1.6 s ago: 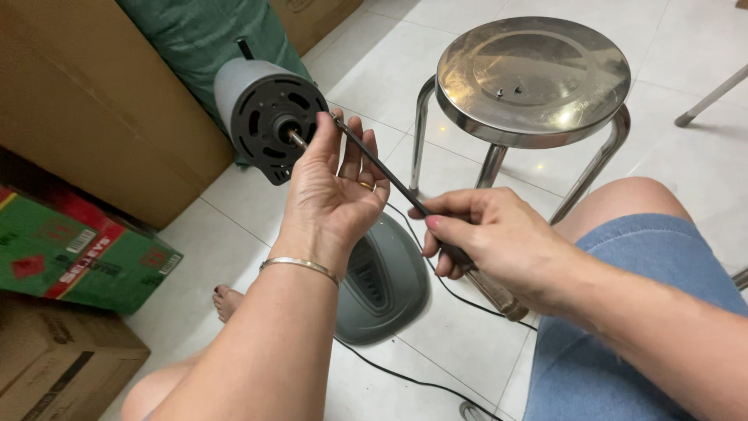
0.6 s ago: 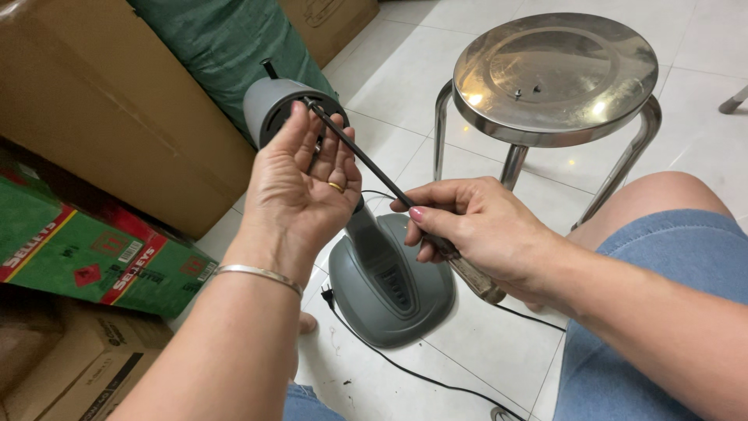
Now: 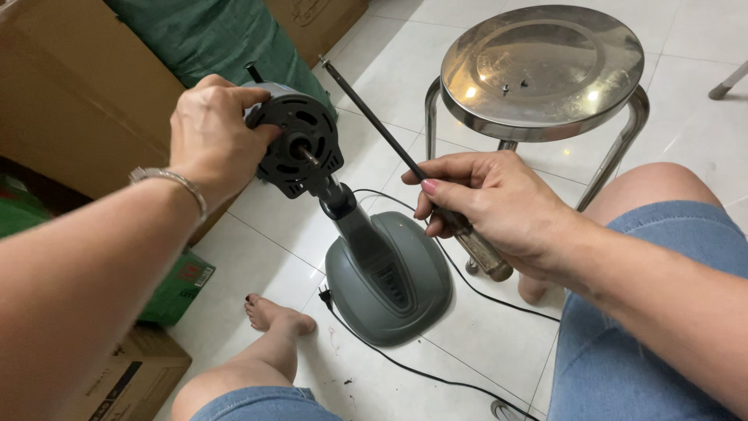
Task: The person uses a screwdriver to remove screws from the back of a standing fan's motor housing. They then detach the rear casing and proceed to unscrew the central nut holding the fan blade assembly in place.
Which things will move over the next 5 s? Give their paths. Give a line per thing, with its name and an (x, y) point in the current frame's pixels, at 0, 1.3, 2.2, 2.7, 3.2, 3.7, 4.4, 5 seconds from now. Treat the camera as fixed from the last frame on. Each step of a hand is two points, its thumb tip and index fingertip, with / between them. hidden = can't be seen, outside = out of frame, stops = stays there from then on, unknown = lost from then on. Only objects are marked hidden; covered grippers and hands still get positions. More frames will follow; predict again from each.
screwdriver with translucent brown handle: (430, 187) (388, 187) (380, 184) (379, 185) (375, 179) (372, 175) (367, 141) (356, 149)
small metal screw: (321, 58) (297, 121) (291, 121) (289, 119) (287, 119) (287, 118) hidden hidden
left hand: (274, 135)/(264, 97) (276, 121)/(286, 87) (273, 120)/(278, 88) (272, 119)/(280, 85) (273, 119)/(282, 87) (273, 120)/(281, 85) (291, 115)/(293, 140) (318, 111)/(329, 119)
right hand: (429, 182)/(409, 183) (384, 186)/(375, 189) (373, 178)/(367, 180) (368, 172)/(364, 186) (360, 163)/(358, 180) (352, 161)/(358, 173) (340, 129)/(336, 143) (335, 103)/(337, 163)

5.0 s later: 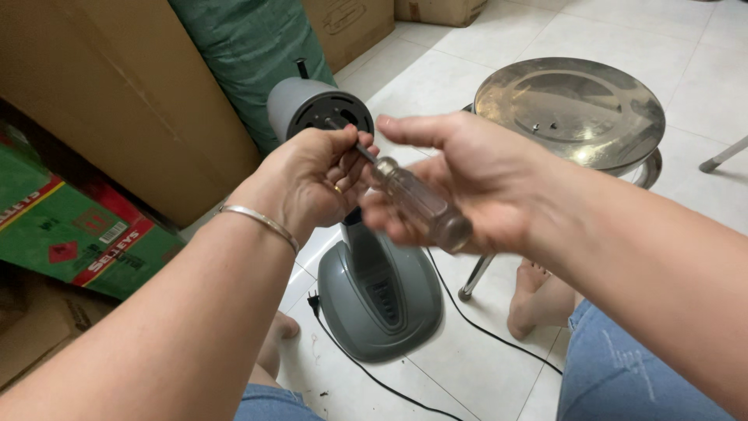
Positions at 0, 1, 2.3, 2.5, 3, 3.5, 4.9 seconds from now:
screwdriver with translucent brown handle: (386, 171) (384, 161) (387, 162) (382, 158) (385, 159) stops
right hand: (381, 126)/(371, 183) (400, 156)/(395, 188) (391, 145)/(396, 184) (390, 146)/(381, 174) (404, 155)/(402, 191) (389, 168)/(395, 197) (414, 141)/(383, 171)

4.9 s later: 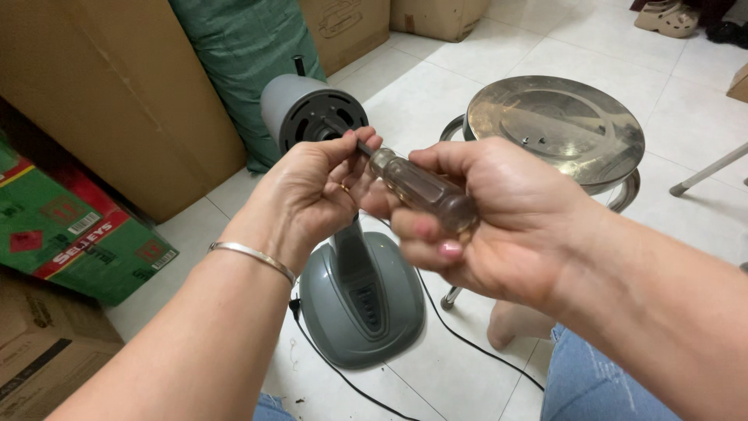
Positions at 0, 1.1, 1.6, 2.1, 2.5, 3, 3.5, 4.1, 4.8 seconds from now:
screwdriver with translucent brown handle: (385, 164) (386, 165) (384, 167) (382, 172) (383, 174) (377, 175) (377, 169) (391, 184) (551, 178)
left hand: (350, 133)/(361, 137) (355, 135)/(368, 139) (350, 137)/(368, 142) (351, 139)/(367, 146) (335, 142)/(359, 160) (341, 153)/(351, 158) (351, 154)/(355, 156) (348, 149)/(351, 153) (466, 157)/(468, 166)
right hand: (414, 151)/(381, 179) (412, 153)/(383, 186) (409, 152)/(387, 170) (388, 163)/(372, 186) (372, 173)/(395, 226) (371, 164)/(385, 216) (375, 160)/(376, 195) (388, 177)/(402, 227) (543, 190)/(530, 201)

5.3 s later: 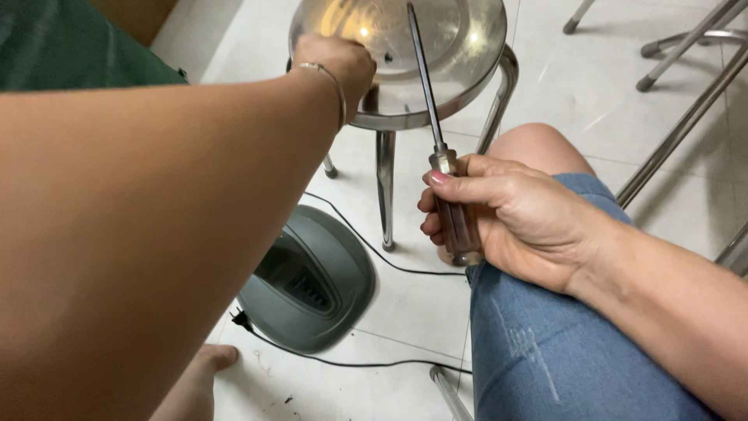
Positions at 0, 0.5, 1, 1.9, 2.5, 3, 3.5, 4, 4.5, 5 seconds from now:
screwdriver with translucent brown handle: (442, 157) (456, 170) (326, 246) (285, 329) (293, 332) (291, 335) (214, 305) (155, 309) (143, 306) (139, 298)
small metal screw: hidden hidden hidden outside outside outside outside (7, 233) outside hidden
left hand: (366, 61)/(357, 68) (392, 72)/(382, 78) (258, 214)/(264, 218) (57, 237)/(84, 238) (59, 241)/(76, 246) (62, 239)/(79, 246) (86, 182)/(100, 187) (95, 187)/(101, 186) (76, 195)/(90, 195) (44, 200)/(113, 183)
right hand: (436, 176)/(434, 190) (451, 189)/(447, 205) (333, 271)/(330, 289) (290, 366)/(301, 355) (293, 371)/(302, 357) (282, 374)/(309, 369) (207, 345)/(256, 346) (129, 339)/(193, 363) (113, 331)/(176, 364) (117, 316)/(174, 353)

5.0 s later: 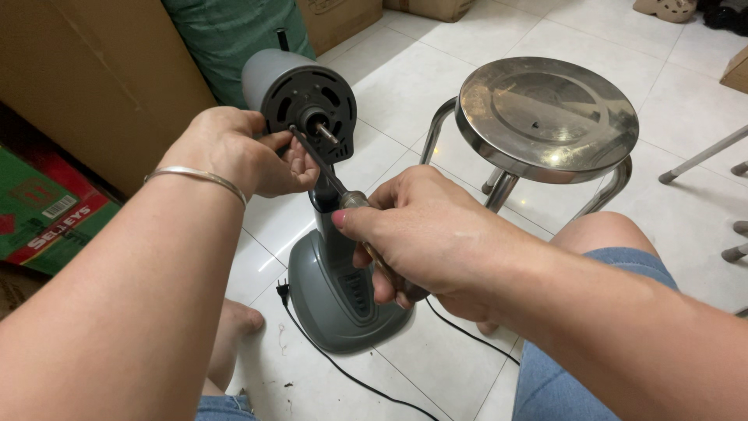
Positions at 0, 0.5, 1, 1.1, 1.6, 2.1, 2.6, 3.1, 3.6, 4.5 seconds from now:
screwdriver with translucent brown handle: (352, 203) (348, 195) (343, 178) (343, 180) (346, 200) (350, 201) (349, 203) (357, 191) (356, 196) (362, 192)
left hand: (251, 126)/(295, 132) (254, 127)/(295, 132) (283, 127)/(295, 127) (289, 128)/(299, 128) (287, 128)/(288, 130) (299, 128)/(304, 127) (293, 128)/(297, 131) (306, 131)/(309, 136) (309, 132)/(316, 139) (309, 133)/(308, 141)
right hand: (332, 211)/(355, 255) (332, 192)/(348, 239) (360, 170)/(331, 192) (359, 171)/(324, 194) (331, 220)/(348, 235) (370, 204)/(348, 232) (369, 209)/(357, 238) (350, 210)/(360, 226) (379, 201)/(353, 235) (367, 208)/(372, 246)

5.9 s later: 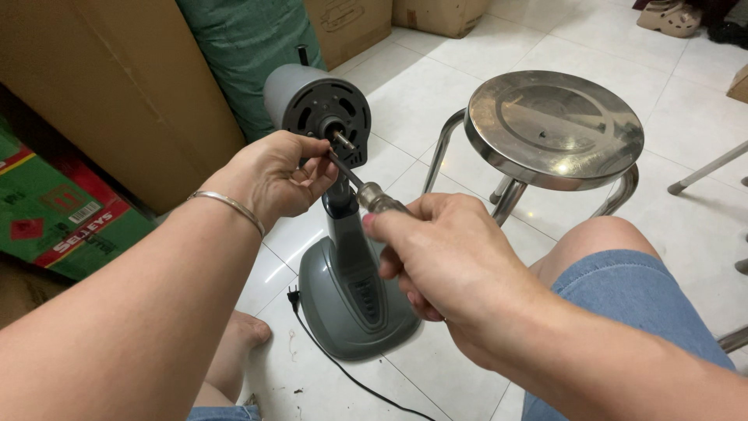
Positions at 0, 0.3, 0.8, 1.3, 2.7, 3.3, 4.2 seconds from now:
left hand: (323, 145)/(323, 156) (322, 140)/(325, 155) (323, 140)/(329, 150) (326, 138)/(329, 150) (338, 145)/(339, 149) (332, 146)/(335, 152) (331, 146)/(335, 153)
right hand: (376, 224)/(383, 249) (385, 189)/(363, 234) (372, 212)/(398, 228) (400, 187)/(367, 229) (404, 196)/(384, 227) (396, 193)/(373, 226) (385, 199)/(387, 229)

